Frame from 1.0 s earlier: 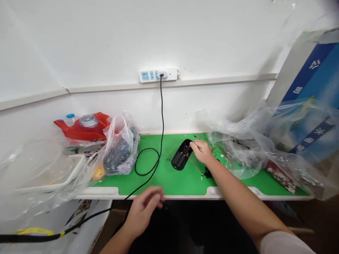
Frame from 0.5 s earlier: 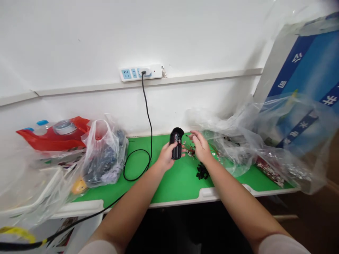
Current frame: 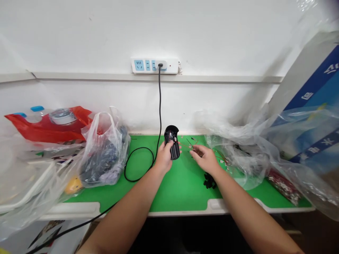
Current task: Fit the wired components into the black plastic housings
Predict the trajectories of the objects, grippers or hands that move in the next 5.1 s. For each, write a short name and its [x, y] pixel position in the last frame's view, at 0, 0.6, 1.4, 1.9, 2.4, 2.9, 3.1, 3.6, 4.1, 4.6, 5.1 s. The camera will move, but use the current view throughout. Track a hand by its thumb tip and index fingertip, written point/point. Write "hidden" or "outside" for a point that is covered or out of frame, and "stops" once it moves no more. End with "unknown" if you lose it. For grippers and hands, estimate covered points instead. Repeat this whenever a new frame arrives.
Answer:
black plastic housing with wires: [172, 143] [175, 143] [178, 147] [176, 147] [176, 154] [178, 156] stops
left hand: [173, 141]/[174, 140] [178, 144]/[177, 140] [178, 147]/[179, 142] [178, 147]/[178, 142] [181, 149]/[177, 143] [184, 152]/[178, 146] [184, 152]/[178, 144] [184, 152]/[179, 142] [184, 153]/[178, 139] [184, 154]/[180, 142] [185, 154]/[180, 142]
right hand: [191, 152]/[191, 148] [190, 160]/[189, 160] unknown

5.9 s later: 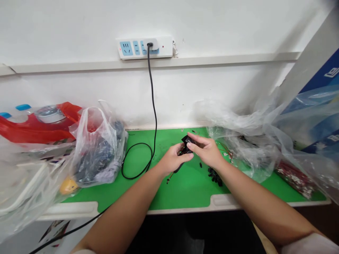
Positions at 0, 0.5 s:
left hand: [194, 155]/[194, 145] [194, 156]/[187, 141]
right hand: [189, 146]/[187, 134] [203, 133]/[189, 130]

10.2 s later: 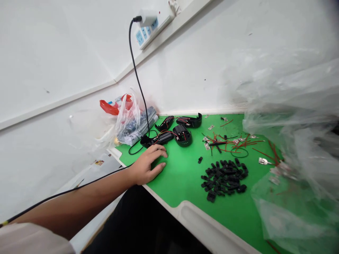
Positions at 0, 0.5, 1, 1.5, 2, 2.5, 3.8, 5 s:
black plastic housing with wires: hidden hidden hidden hidden hidden hidden [157, 74] [172, 115]
left hand: [165, 165]/[169, 159] [162, 163]/[166, 157] [160, 162]/[165, 155] [156, 162]/[162, 156] unknown

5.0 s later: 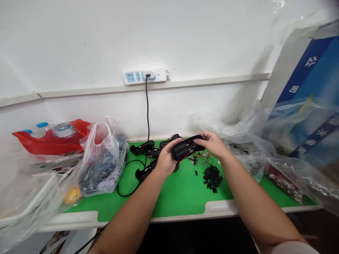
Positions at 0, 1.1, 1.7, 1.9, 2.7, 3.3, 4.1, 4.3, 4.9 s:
black plastic housing with wires: [187, 147] [187, 164] [179, 160] [176, 159] [175, 156] [178, 158] stops
left hand: [181, 149]/[181, 140] [194, 160]/[188, 148] [185, 155]/[180, 148] [182, 154]/[177, 148] [180, 150]/[173, 146] [184, 152]/[176, 141] [185, 153]/[177, 140] stops
right hand: [194, 141]/[195, 139] [187, 145]/[184, 147] [196, 174]/[198, 171] [197, 174]/[196, 171] [188, 148]/[184, 144] [188, 151]/[186, 149] [187, 151]/[187, 151] [188, 151]/[188, 151] [185, 153]/[186, 154]

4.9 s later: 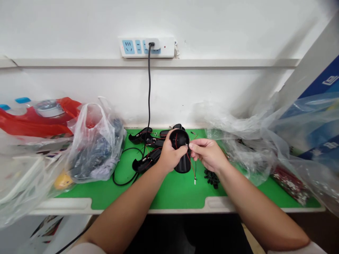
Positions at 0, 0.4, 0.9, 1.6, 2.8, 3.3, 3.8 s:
black plastic housing with wires: [181, 151] [178, 149] [180, 152] [192, 147] hidden hidden hidden
black plastic housing with wires: [170, 131] [170, 131] [170, 131] [170, 131] [170, 131] [180, 125] [192, 155]
left hand: [188, 147]/[181, 134] [184, 145]/[179, 133] [186, 148]/[182, 134] [203, 161]/[197, 138] unknown
right hand: [189, 146]/[189, 147] [187, 150]/[184, 155] [189, 155]/[183, 150] [199, 141]/[196, 130] [173, 148]/[172, 138] [177, 136]/[185, 134] [213, 153]/[208, 150]

